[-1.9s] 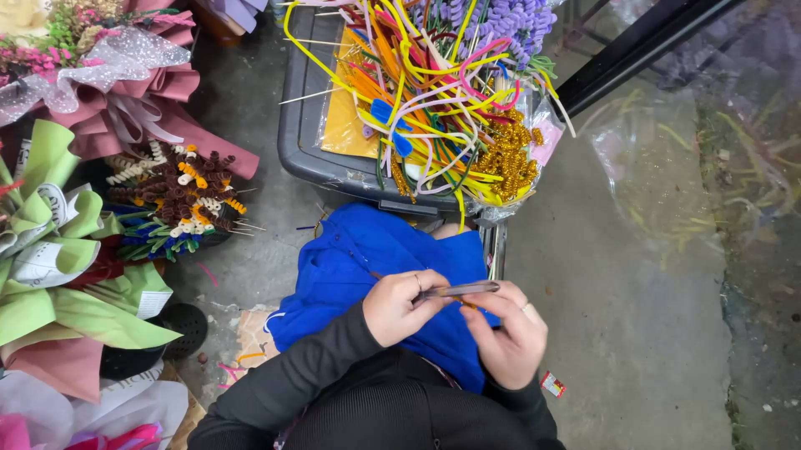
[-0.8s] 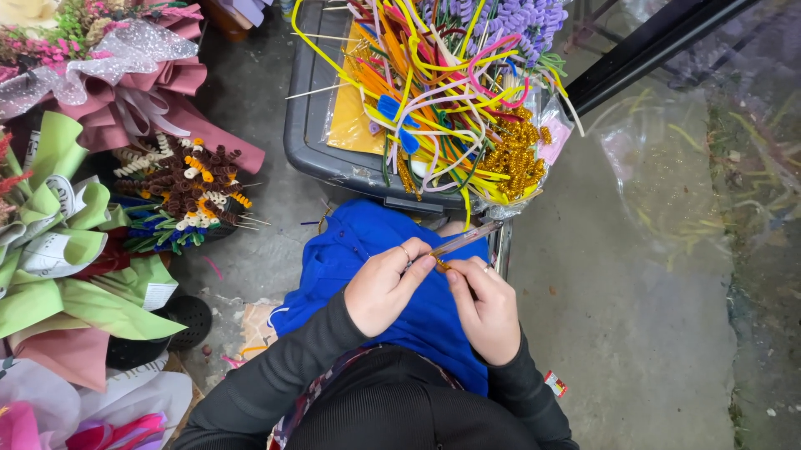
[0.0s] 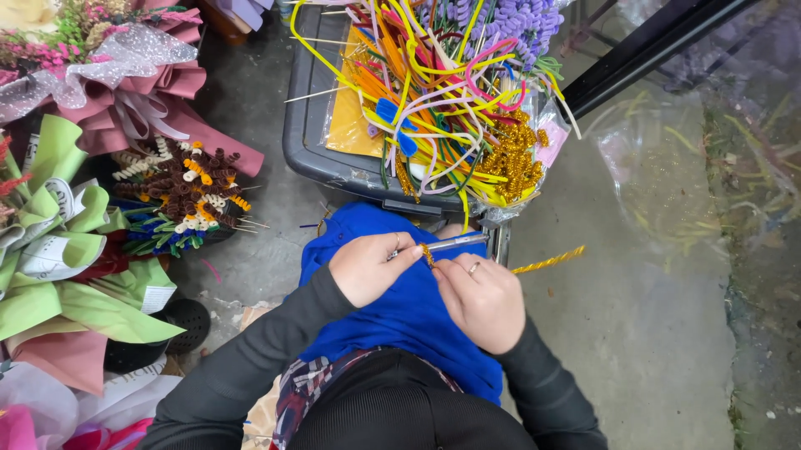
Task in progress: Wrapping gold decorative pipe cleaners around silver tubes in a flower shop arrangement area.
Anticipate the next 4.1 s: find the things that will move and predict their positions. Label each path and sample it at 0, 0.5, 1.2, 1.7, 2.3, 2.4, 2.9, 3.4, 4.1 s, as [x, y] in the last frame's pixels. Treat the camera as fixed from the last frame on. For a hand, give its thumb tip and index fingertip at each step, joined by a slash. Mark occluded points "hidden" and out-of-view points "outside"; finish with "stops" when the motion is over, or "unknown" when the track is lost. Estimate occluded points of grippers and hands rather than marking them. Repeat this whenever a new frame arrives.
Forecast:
silver pen-like tube: [438, 246] [431, 273] [434, 276] [435, 277] [432, 248] [439, 265] [419, 244] [420, 267] [428, 272]
gold pipe cleaner: [501, 271] [508, 225] [437, 259] [421, 277] [418, 253] [422, 268] [418, 248] [415, 266] [422, 270]
left hand: [415, 251]/[410, 265] [413, 270]/[399, 286] [412, 275]/[397, 291] [406, 278]/[388, 294] [401, 249]/[382, 274] [403, 269]/[385, 292] [397, 246]/[380, 266] [392, 264]/[371, 288] [393, 269]/[372, 292]
right hand: [435, 271]/[437, 265] [434, 254]/[447, 254] [446, 248]/[444, 249] [427, 270]/[417, 268] [426, 268]/[421, 266] [436, 273]/[426, 275] [434, 269]/[430, 273] [431, 237]/[430, 242] [430, 232]/[428, 233]

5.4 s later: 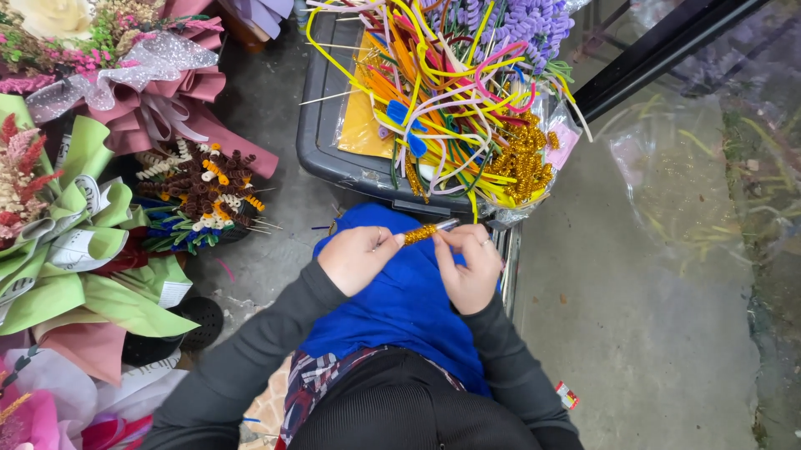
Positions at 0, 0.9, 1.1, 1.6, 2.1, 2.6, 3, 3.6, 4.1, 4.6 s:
silver pen-like tube: [418, 234] [444, 286] [447, 274] [448, 284] [443, 243] [435, 262] [386, 280] [378, 275] [381, 275] [395, 255]
gold pipe cleaner: [419, 234] [444, 286] [435, 282] [431, 293] [441, 244] [476, 210] [533, 155] hidden hidden hidden
gold pipe cleaner: hidden hidden hidden hidden hidden hidden hidden hidden [419, 185] [443, 227]
left hand: [398, 234]/[385, 262] [426, 289]/[411, 317] [420, 283]/[414, 313] [421, 289]/[418, 318] [425, 255]/[436, 279] [417, 260]/[431, 290] [380, 295]/[383, 299] [377, 283]/[382, 293] [375, 290]/[383, 299] [401, 288]/[398, 271]
right hand: [433, 235]/[436, 236] [468, 283]/[460, 272] [441, 286]/[439, 276] [426, 303]/[425, 293] [444, 250]/[435, 231] [464, 222]/[458, 215] [530, 164]/[536, 151] [452, 191]/[454, 182] [427, 212]/[428, 203] [467, 289]/[469, 275]

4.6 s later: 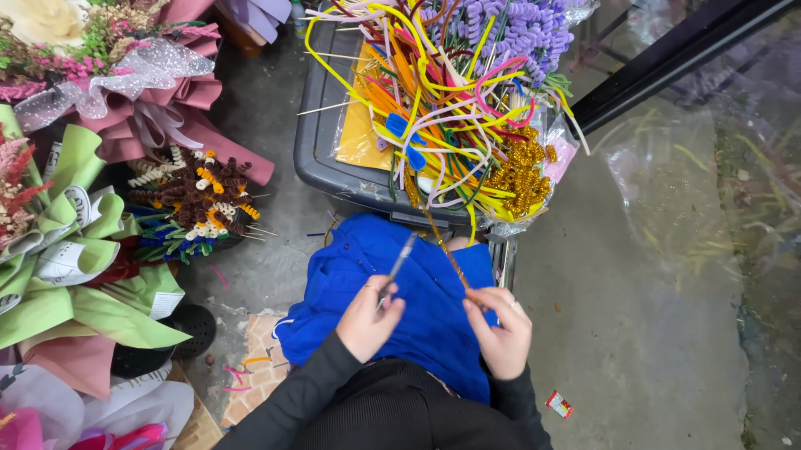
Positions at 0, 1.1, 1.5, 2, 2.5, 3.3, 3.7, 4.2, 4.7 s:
silver pen-like tube: [393, 271] [459, 265] [471, 269] [483, 345] [449, 247] [440, 255] [455, 299] [444, 248] [442, 251]
gold pipe cleaner: [442, 245] [461, 278] [463, 283] [463, 322] [489, 286] [441, 276] [446, 280] [434, 256] [443, 255]
left hand: [399, 306]/[396, 288] [452, 287]/[451, 282] [453, 275]/[448, 293] [462, 335]/[443, 348] [430, 246]/[416, 275] [418, 252]/[402, 282] [429, 290]/[407, 316] [420, 249]/[404, 276] [420, 247]/[402, 275]
right hand: [466, 307]/[468, 294] [471, 287]/[461, 279] [466, 289]/[460, 286] [461, 313]/[462, 314] [449, 276]/[446, 271] [447, 287]/[441, 280] [452, 260]/[449, 260] [440, 267]/[440, 285] [462, 268]/[460, 267]

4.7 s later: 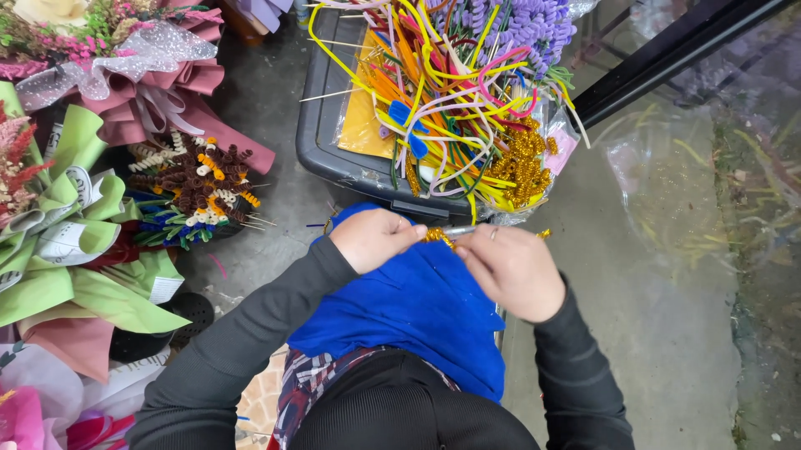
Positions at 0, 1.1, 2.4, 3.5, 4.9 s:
silver pen-like tube: [441, 234] [455, 270] [448, 233] [455, 254] [477, 350]
gold pipe cleaner: [441, 238] [448, 271] [438, 237] [454, 255] [464, 361]
left hand: [418, 229]/[400, 257] [427, 259]/[402, 287] [410, 232]/[384, 268] [428, 250]/[406, 285] [460, 343]/[438, 370]
right hand: [460, 249]/[457, 249] [454, 264]/[444, 264] [463, 264]/[459, 261] [474, 250]/[475, 253] [467, 367]/[468, 350]

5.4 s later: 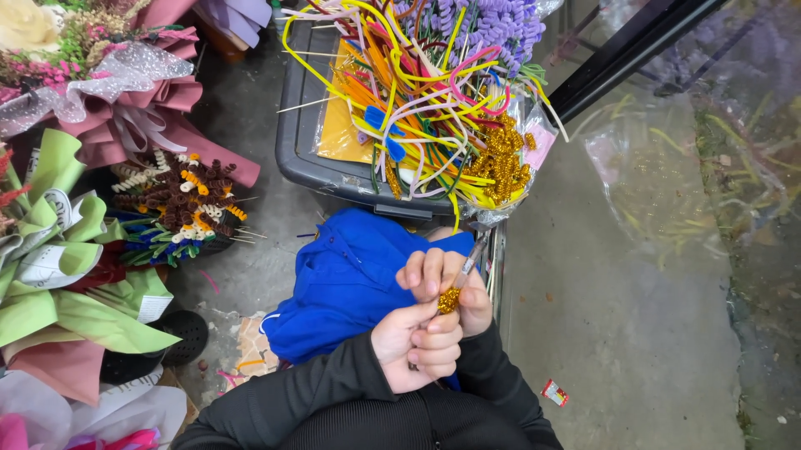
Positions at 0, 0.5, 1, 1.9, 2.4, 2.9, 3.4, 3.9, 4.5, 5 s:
silver pen-like tube: [452, 295] [437, 301] [437, 269] [355, 271] [349, 259] [350, 265] [366, 266] [444, 297] [443, 246] [458, 258]
gold pipe cleaner: [448, 301] [435, 304] [447, 255] [516, 138] hidden hidden hidden hidden hidden hidden
gold pipe cleaner: hidden hidden hidden hidden hidden [402, 187] [423, 226] [423, 318] [460, 269] [442, 270]
left hand: [442, 297]/[427, 325] [432, 306]/[423, 325] [425, 260]/[435, 296] [352, 284]/[364, 288] [355, 280]/[360, 277] [353, 284]/[360, 286] [370, 294]/[374, 275] [429, 320]/[441, 313] [434, 284]/[444, 267] [438, 278]/[433, 276]
right hand: [462, 292]/[448, 290] [443, 304]/[438, 298] [431, 279]/[425, 265] [526, 137]/[526, 142] [396, 204]/[396, 189] [407, 209]/[406, 204] [445, 290]/[438, 279] [429, 329]/[432, 314] [470, 284]/[466, 269] [447, 288]/[446, 276]

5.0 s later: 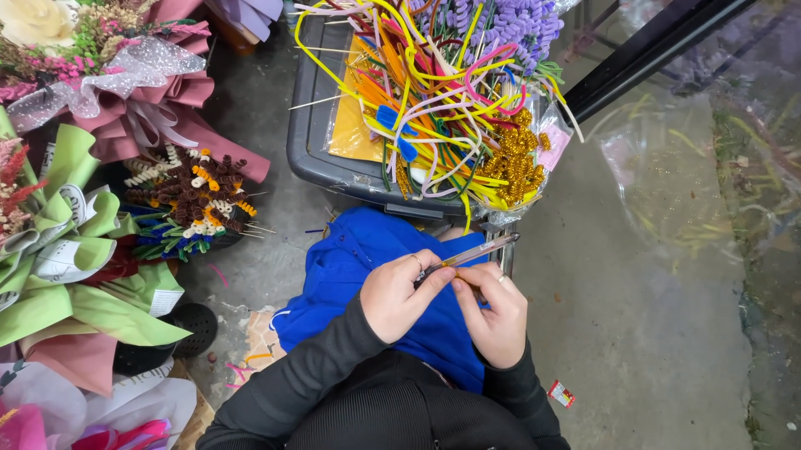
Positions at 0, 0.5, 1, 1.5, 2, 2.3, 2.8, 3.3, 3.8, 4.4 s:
silver pen-like tube: [466, 256] [476, 323] [451, 255] [466, 303] [454, 247] [468, 298] [448, 220] [438, 240] [440, 278] [446, 281]
gold pipe cleaner: [449, 267] [454, 310] [541, 277] [451, 270] [440, 260] [457, 272] [441, 232] [436, 241] [432, 271] [434, 278]
left hand: [445, 276]/[440, 273] [454, 322]/[435, 338] [433, 254]/[416, 278] [442, 298]/[412, 318] [423, 250]/[407, 278] [444, 295]/[415, 314] [426, 221]/[405, 248] [423, 240]/[398, 263] [420, 272]/[391, 289] [419, 270]/[386, 290]
right hand: [454, 286]/[454, 274] [454, 306]/[451, 314] [446, 274]/[451, 272] [448, 264]/[449, 266] [445, 272]/[435, 273] [461, 248]/[460, 251] [451, 255]/[448, 259] [455, 240]/[458, 242] [451, 241]/[444, 245] [442, 259]/[426, 265]

